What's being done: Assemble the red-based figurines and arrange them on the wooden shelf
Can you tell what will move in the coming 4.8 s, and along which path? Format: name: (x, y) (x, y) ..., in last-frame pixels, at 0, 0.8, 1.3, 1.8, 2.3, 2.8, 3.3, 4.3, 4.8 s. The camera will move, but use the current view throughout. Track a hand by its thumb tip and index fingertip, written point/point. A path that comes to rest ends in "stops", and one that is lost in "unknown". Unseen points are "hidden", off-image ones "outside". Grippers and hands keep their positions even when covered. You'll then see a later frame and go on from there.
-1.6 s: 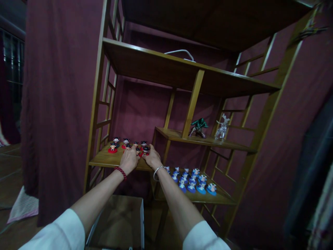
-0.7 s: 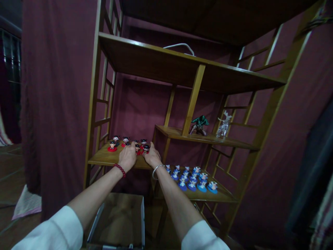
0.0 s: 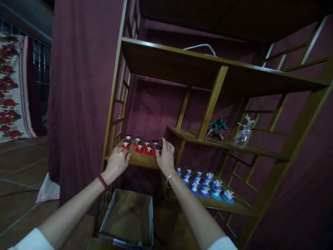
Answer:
left hand: (129, 153)/(129, 155) (125, 148)/(123, 142) (125, 148)/(124, 142) (124, 148)/(124, 144) (132, 149)/(134, 148) (135, 153)/(133, 153) (135, 153)/(133, 155) (135, 153)/(134, 154) (136, 154)/(137, 154)
right hand: (158, 150)/(162, 138) (138, 150)/(136, 142) (136, 147)/(134, 142) (134, 147)/(131, 140) (146, 150)/(142, 143) (147, 149)/(143, 148) (143, 148)/(140, 146) (145, 148)/(141, 145) (162, 151)/(166, 141)

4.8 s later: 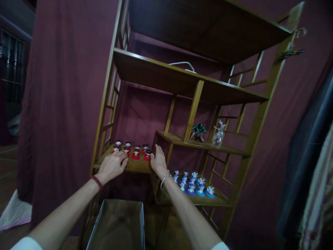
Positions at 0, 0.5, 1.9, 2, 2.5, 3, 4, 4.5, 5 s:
left hand: (128, 158)/(128, 159) (139, 159)/(136, 160) (139, 160)/(135, 160) (138, 159)/(136, 160) (138, 159)/(135, 160) (138, 159)/(136, 161) (137, 159)/(135, 162) (137, 159)/(135, 161) (134, 160)/(133, 165)
right hand: (153, 154)/(156, 145) (147, 159)/(154, 147) (144, 145)/(141, 140) (141, 144)/(138, 140) (139, 149)/(134, 145) (139, 147)/(135, 146) (138, 147)/(135, 145) (147, 142)/(143, 138) (151, 143)/(148, 137)

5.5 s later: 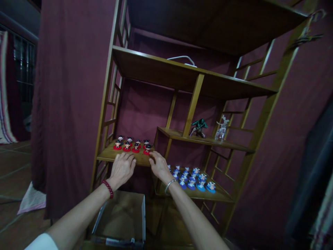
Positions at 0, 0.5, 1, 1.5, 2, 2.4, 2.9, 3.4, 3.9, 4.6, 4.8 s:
left hand: (135, 160)/(136, 157) (137, 161)/(137, 157) (132, 161)/(133, 156) (130, 157)/(130, 156) (136, 158)/(136, 156) (141, 158)/(141, 156) (148, 159)/(147, 157) (148, 159)/(148, 157) (148, 159)/(147, 157) (148, 160)/(147, 158) (144, 158)/(143, 158)
right hand: (152, 159)/(149, 153) (152, 160)/(149, 156) (151, 159)/(148, 157) (151, 159)/(147, 158) (150, 159)/(146, 159) (149, 159)/(147, 156) (150, 159)/(148, 155) (152, 159)/(149, 155) (151, 159)/(146, 156) stops

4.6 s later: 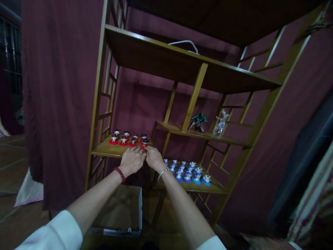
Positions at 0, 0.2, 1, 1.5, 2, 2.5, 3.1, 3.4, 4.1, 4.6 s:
left hand: (145, 154)/(144, 152) (141, 153)/(140, 152) (134, 150)/(133, 149) (135, 150)/(135, 149) (135, 150)/(134, 149) (135, 151)/(134, 149) (135, 151)/(134, 150) (134, 152)/(133, 151) (147, 219)/(153, 210) outside
right hand: (147, 153)/(143, 149) (148, 152)/(142, 148) (136, 146)/(133, 141) (133, 142)/(128, 139) (133, 142)/(129, 139) (132, 142)/(131, 140) (137, 129)/(134, 127) (140, 139)/(136, 136) (154, 228)/(148, 217) outside

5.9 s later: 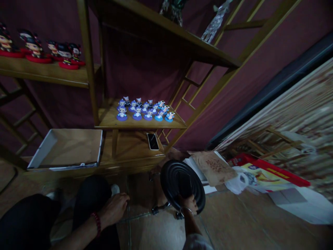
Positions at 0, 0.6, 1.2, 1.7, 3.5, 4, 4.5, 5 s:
right hand: (181, 194)/(192, 195) (179, 191)/(193, 194) (158, 180)/(160, 171) (148, 156)/(151, 148) (147, 194)/(148, 185) (148, 192)/(149, 184) unknown

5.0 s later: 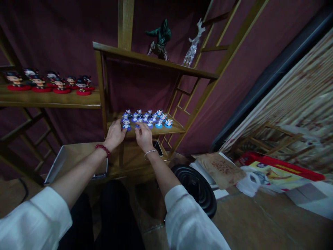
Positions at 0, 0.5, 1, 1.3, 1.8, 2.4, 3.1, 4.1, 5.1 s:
left hand: (125, 128)/(121, 119) (124, 127)/(124, 121) (124, 126)/(125, 122) (119, 124)/(121, 119) (121, 123)/(122, 114) (119, 123)/(123, 119) stops
right hand: (136, 128)/(134, 122) (127, 126)/(128, 119) (127, 125)/(127, 121) (127, 125)/(128, 121) (130, 123)/(128, 116) (130, 108)/(127, 103) (130, 113)/(126, 112) (125, 116)/(120, 114) (137, 115)/(132, 112)

